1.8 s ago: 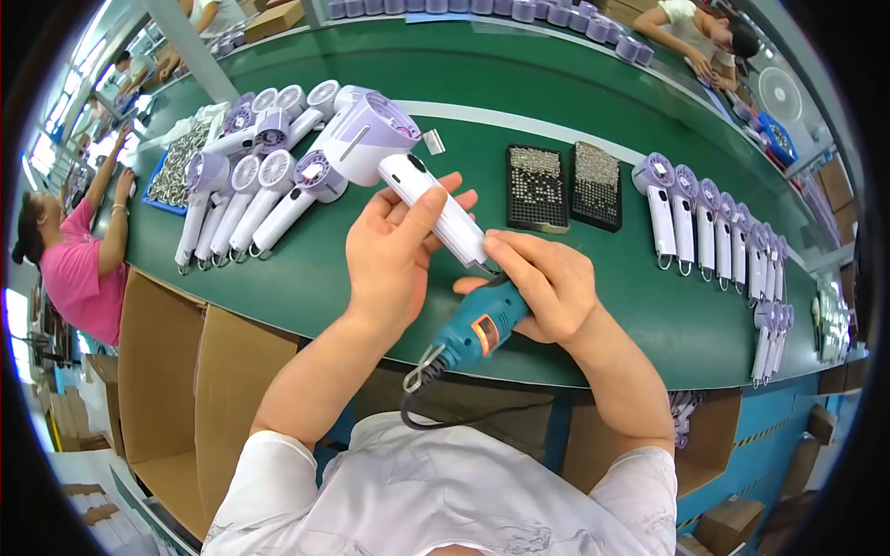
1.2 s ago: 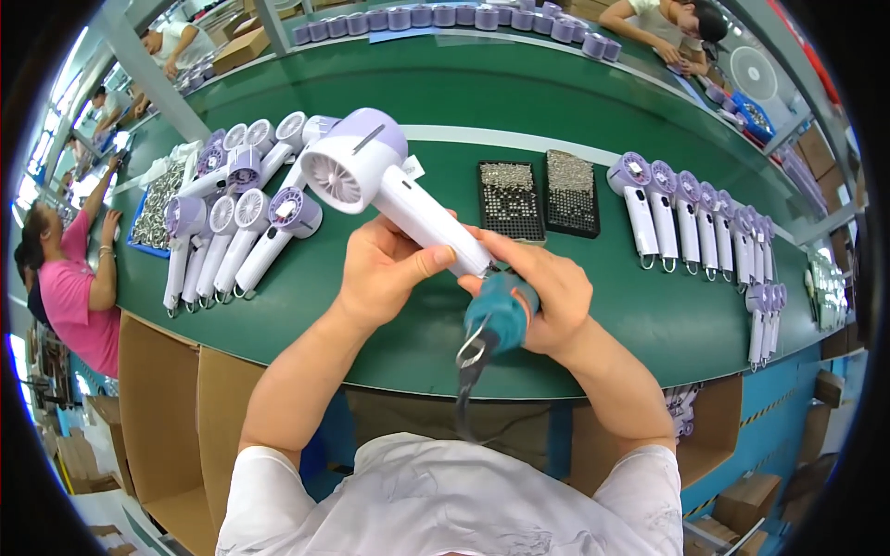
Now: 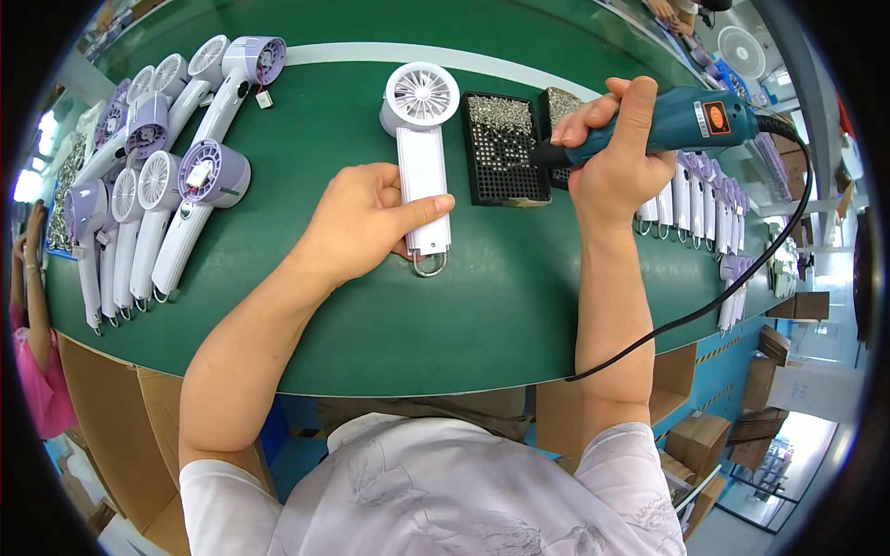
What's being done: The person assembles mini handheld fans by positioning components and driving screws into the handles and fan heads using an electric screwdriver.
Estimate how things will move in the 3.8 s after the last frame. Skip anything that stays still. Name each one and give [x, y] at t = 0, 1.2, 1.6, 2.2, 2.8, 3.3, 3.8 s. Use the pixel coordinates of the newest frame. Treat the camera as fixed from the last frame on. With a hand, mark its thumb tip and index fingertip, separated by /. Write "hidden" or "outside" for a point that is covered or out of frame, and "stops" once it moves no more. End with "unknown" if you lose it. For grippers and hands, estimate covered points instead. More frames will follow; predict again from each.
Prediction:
teal electric screwdriver: [647, 125] [668, 200] [644, 236] [637, 227] [634, 260] [604, 262] [591, 252]
right hand: [639, 80]/[607, 89] [718, 166]/[657, 130] [712, 229]/[631, 159] [690, 216]/[612, 164] [592, 249]/[564, 193] [520, 264]/[511, 220] [525, 250]/[526, 214]

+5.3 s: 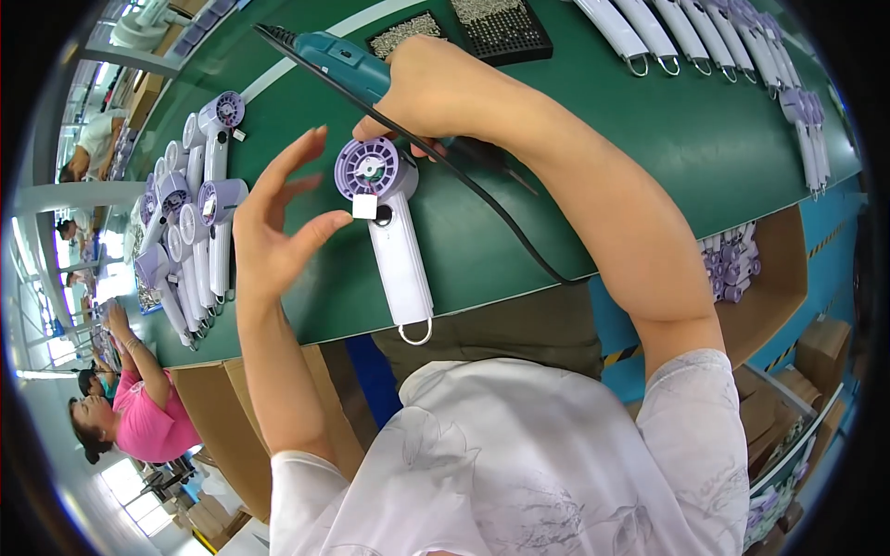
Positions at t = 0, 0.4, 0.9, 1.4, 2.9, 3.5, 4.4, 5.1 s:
teal electric screwdriver: [382, 90] [395, 86] [396, 85] [396, 95] outside outside outside [303, 44]
white and purple handheld fan: [389, 229] [388, 229] [387, 234] [388, 238] [414, 227] stops
left hand: [351, 213]/[315, 139] [351, 218]/[351, 134] [361, 214]/[359, 136] [363, 216]/[358, 143] [398, 210]/[395, 139] unknown
right hand: [365, 138]/[408, 130] [368, 137]/[410, 133] [385, 147]/[408, 127] [388, 156]/[431, 133] outside outside outside outside/[260, 41]

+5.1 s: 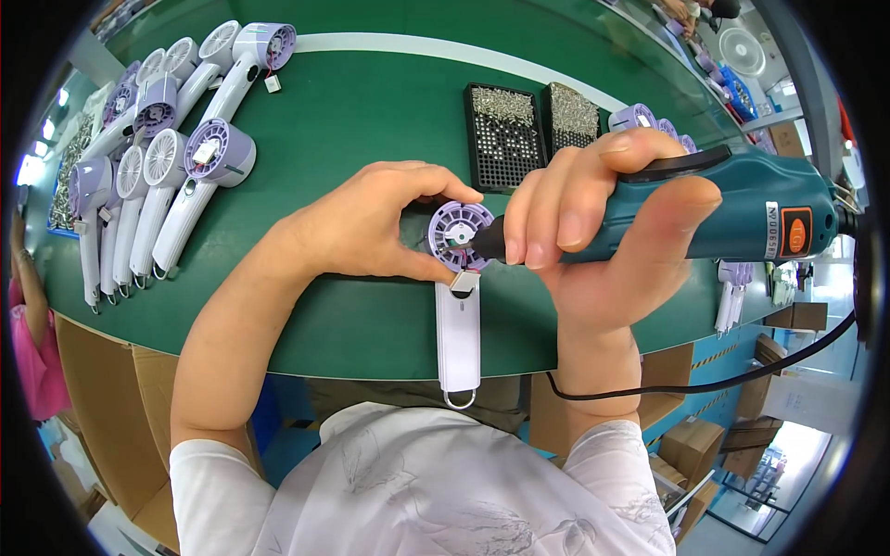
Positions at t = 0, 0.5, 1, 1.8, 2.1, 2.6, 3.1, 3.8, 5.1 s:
teal electric screwdriver: [667, 215] [645, 199] [591, 181] [694, 142] [689, 140] [683, 138] [685, 137] [696, 212] [595, 127]
right hand: [730, 207]/[611, 129] [632, 195]/[538, 135] [428, 205]/[455, 196] [685, 101]/[667, 107] [681, 100]/[661, 108] [671, 96]/[652, 115] [670, 98]/[655, 106] [709, 167]/[669, 146] [476, 121]/[496, 114]

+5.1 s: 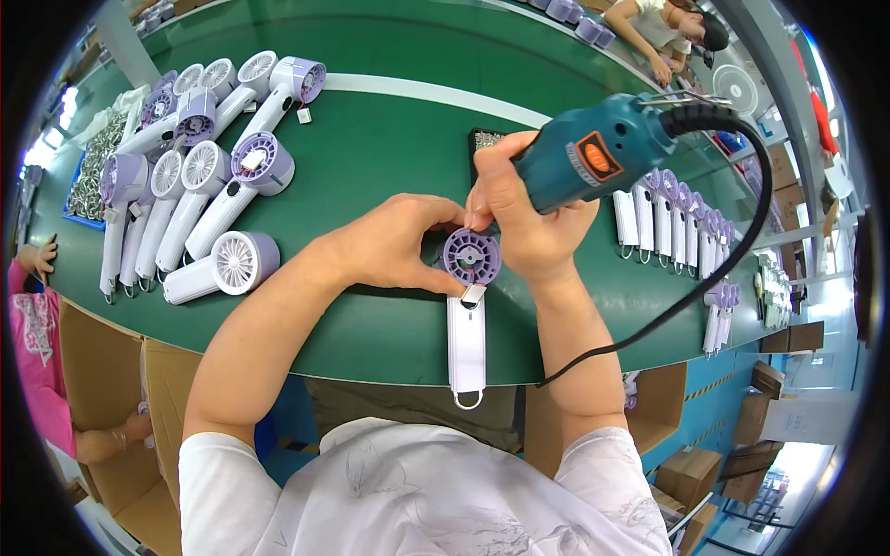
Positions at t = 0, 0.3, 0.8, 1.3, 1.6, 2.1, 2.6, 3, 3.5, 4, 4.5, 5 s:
teal electric screwdriver: [570, 164] [661, 177] [618, 155] [608, 149] [588, 136] [626, 155] [658, 214] [625, 206] [603, 216] [638, 237] [500, 333] [669, 354]
white and purple handheld fan: [466, 310] [467, 311] [466, 311] [466, 311] [466, 309] [466, 306] [467, 307] [465, 304] [477, 301] [458, 295] [482, 277] [659, 324]
right hand: [482, 161]/[497, 156] [657, 133]/[635, 133] [597, 119]/[581, 126] [575, 115]/[567, 125] [544, 110]/[542, 117] [605, 113]/[591, 121] [634, 183]/[610, 174] [579, 177]/[576, 171] [527, 209]/[543, 203] [535, 260]/[545, 227] [494, 349]/[520, 317] [656, 357]/[667, 349]

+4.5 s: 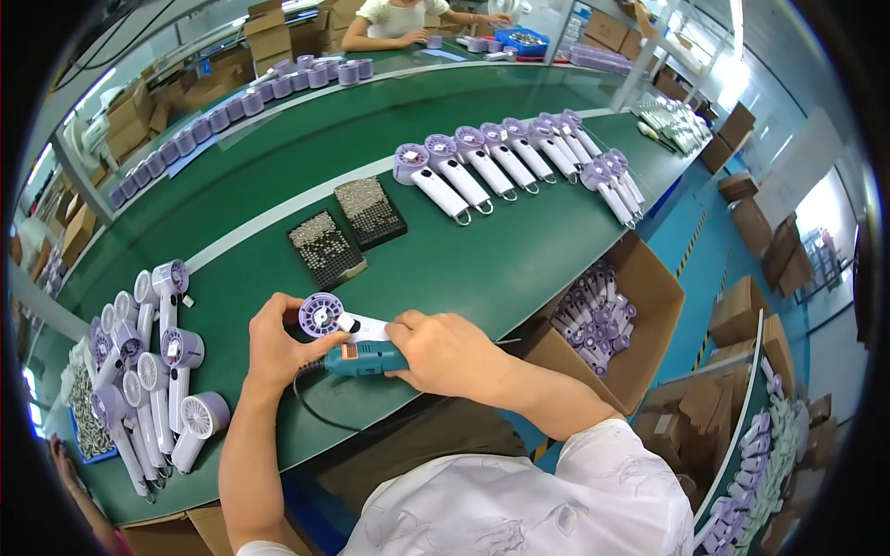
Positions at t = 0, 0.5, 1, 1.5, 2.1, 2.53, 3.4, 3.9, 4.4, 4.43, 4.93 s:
teal electric screwdriver: [394, 357] [576, 258] [609, 204] [609, 187] [402, 398] [380, 402] [435, 200] [354, 168] [354, 172] [355, 172] [333, 173]
white and purple handheld fan: [359, 328] [543, 245] [593, 196] stops
white and purple handheld fan: [192, 435] [192, 435] [192, 435] [191, 440] [230, 352] [268, 343] [256, 286] [272, 288] stops
left hand: [340, 337]/[305, 312] [331, 325]/[304, 293] [393, 397]/[378, 381] [201, 453]/[174, 423] [223, 354]/[236, 338] [285, 360]/[275, 320] [285, 297]/[284, 295] [297, 305]/[291, 305] stops
right hand: [398, 371]/[399, 335] [565, 270]/[571, 256] [604, 220]/[624, 217] [601, 194]/[612, 186] [377, 364]/[362, 325] [362, 375]/[345, 338] [384, 210]/[374, 195] [322, 157]/[323, 169] [324, 158]/[329, 171] [324, 158]/[329, 172] [299, 180]/[306, 187]

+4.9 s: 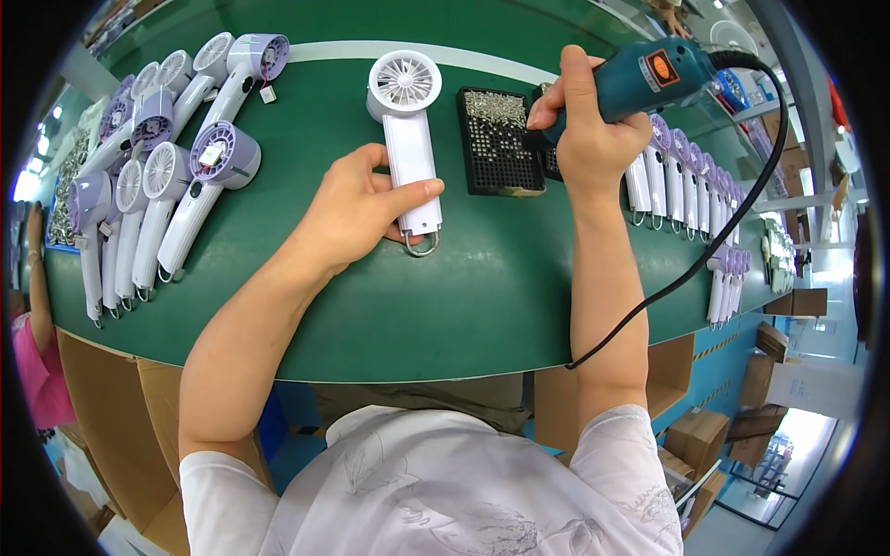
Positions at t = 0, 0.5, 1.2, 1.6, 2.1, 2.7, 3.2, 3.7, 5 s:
teal electric screwdriver: [619, 90] [663, 170] [622, 231] [593, 214] [597, 213] [511, 159] [498, 175] [509, 180] [647, 114]
white and purple handheld fan: [409, 142] [408, 141] [410, 143] [392, 138] [421, 150] [411, 270] [472, 298] [459, 294] [463, 296]
left hand: [438, 183]/[414, 171] [440, 183]/[416, 173] [443, 183]/[417, 172] [440, 176]/[412, 166] [458, 189]/[427, 169] [366, 301]/[362, 265] [399, 276]/[394, 204] [419, 262]/[434, 177] [449, 277]/[461, 198]
right hand: [570, 56]/[566, 70] [680, 120]/[640, 108] [569, 204]/[562, 159] [495, 184]/[519, 170] [534, 189]/[529, 169] [468, 190]/[485, 195] [455, 205]/[493, 216] [469, 220]/[487, 216] [630, 67]/[599, 69]

